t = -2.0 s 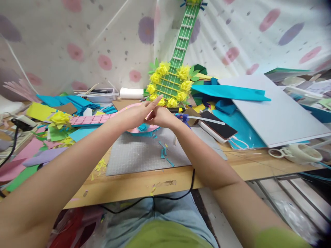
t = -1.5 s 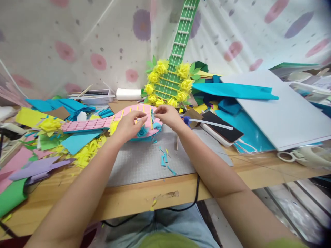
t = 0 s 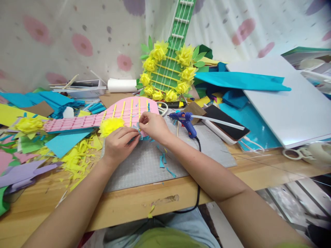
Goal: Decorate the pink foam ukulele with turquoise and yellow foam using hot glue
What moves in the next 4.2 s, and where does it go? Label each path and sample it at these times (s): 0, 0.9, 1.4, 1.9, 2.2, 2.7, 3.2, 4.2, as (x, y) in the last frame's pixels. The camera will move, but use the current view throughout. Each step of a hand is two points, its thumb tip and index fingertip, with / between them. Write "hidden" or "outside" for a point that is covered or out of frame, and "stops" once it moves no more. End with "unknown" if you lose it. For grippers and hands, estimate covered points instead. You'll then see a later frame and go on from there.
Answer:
small turquoise foam piece: hidden hidden hidden (153, 122) (153, 122) (153, 122) (156, 117) (141, 110)
left hand: (138, 136)/(140, 137) (127, 117)/(129, 110) (135, 111)/(136, 110) (133, 106)/(134, 107) (130, 107)/(127, 100) (134, 111)/(133, 106) (135, 111)/(136, 107) (141, 109)/(142, 112)
right hand: (141, 124)/(140, 124) (141, 127)/(139, 122) (143, 126)/(142, 119) (155, 117)/(152, 111) (155, 118)/(154, 114) (153, 117)/(153, 114) (159, 113)/(156, 109) (148, 115)/(141, 100)

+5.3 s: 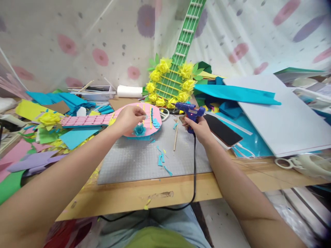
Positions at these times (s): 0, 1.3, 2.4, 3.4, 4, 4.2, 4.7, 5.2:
blue hot glue gun: (191, 112) (176, 122) (183, 124) hidden hidden hidden hidden hidden
small turquoise foam piece: (145, 116) (151, 120) (130, 117) (135, 122) (137, 122) hidden hidden hidden
left hand: (147, 117)/(146, 118) (150, 120)/(149, 120) (133, 119)/(133, 118) (135, 124)/(138, 124) (142, 123)/(140, 126) (147, 115)/(142, 124) (150, 116)/(144, 125) (150, 114)/(146, 124)
right hand: (183, 118)/(184, 119) (169, 128)/(172, 130) (181, 138)/(190, 135) (160, 109)/(164, 111) stops

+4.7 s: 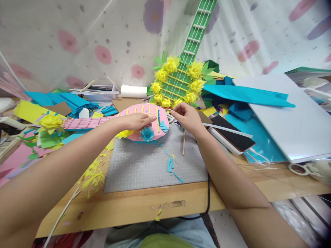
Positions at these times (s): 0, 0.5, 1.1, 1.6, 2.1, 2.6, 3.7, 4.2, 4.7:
left hand: (159, 119)/(151, 128) (160, 117)/(153, 127) (158, 115)/(153, 122) (131, 107)/(130, 107) (128, 125)/(129, 122) (129, 128)/(131, 124) (121, 127)/(124, 122) (126, 129)/(129, 124) (161, 133)/(167, 120)
right hand: (170, 112)/(174, 114) (170, 113)/(173, 114) (169, 113)/(172, 115) (172, 126)/(173, 126) (167, 127)/(165, 125) (162, 126)/(160, 127) (165, 125)/(163, 126) (166, 128)/(163, 128) (167, 125)/(167, 125)

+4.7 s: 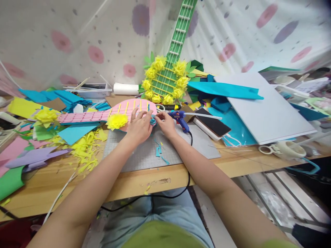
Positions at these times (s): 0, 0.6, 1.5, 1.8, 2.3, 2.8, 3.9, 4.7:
blue hot glue gun: (179, 116) (179, 116) (178, 117) (182, 106) (166, 118) (166, 118) (175, 117) (177, 117)
small turquoise foam piece: (154, 117) (153, 118) (137, 112) (136, 119) (140, 120) (140, 120) hidden hidden
left hand: (150, 123)/(155, 111) (149, 118)/(152, 110) (137, 114)/(135, 113) (137, 120)/(135, 120) (139, 120)/(137, 120) (140, 121)/(137, 121) (118, 123)/(111, 123) (122, 126)/(117, 124)
right hand: (156, 117)/(156, 117) (158, 114)/(160, 115) (174, 124)/(180, 124) (176, 111)/(174, 116) (158, 124)/(161, 126) (158, 124)/(161, 125) (173, 124)/(181, 124) (135, 126)/(130, 116)

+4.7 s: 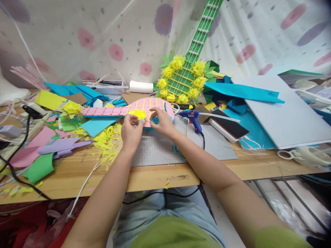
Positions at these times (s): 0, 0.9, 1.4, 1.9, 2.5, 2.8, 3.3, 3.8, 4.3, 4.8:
left hand: (141, 121)/(137, 119) (150, 123)/(146, 119) (150, 120)/(148, 118) (149, 119)/(147, 118) (150, 120)/(146, 118) (136, 115)/(132, 111) (137, 119)/(137, 114) (141, 119)/(142, 113) (166, 115)/(167, 105) (164, 114)/(165, 106)
right hand: (153, 122)/(148, 112) (157, 120)/(154, 113) (157, 121)/(153, 114) (157, 120)/(153, 114) (156, 120)/(153, 113) (167, 108)/(166, 102) (169, 116)/(171, 111) (170, 113)/(174, 110) stops

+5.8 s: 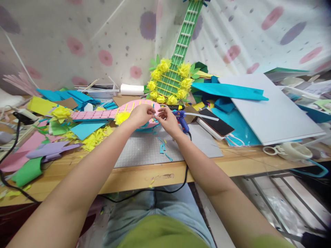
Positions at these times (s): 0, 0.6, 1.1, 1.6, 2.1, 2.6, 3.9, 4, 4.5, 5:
blue hot glue gun: (182, 117) (182, 117) (187, 108) (170, 116) (170, 116) (172, 114) (181, 117) stops
small turquoise foam piece: (156, 114) (145, 112) (144, 113) (146, 115) (146, 114) (146, 113) hidden hidden (153, 112) (152, 116)
left hand: (154, 116)/(156, 115) (144, 117)/(145, 111) (145, 117)/(143, 105) (145, 117)/(144, 108) (145, 116)/(145, 108) (146, 117)/(145, 109) (143, 118)/(149, 106) (143, 117)/(150, 107) (150, 115)/(156, 112) (149, 117)/(149, 103)
right hand: (155, 117)/(158, 112) (181, 127)/(191, 128) (179, 111)/(181, 114) (163, 122)/(165, 123) (163, 120)/(166, 123) (165, 118)/(168, 122) (179, 125)/(188, 126) (180, 128)/(190, 128) (152, 119)/(154, 109) (152, 117)/(156, 112)

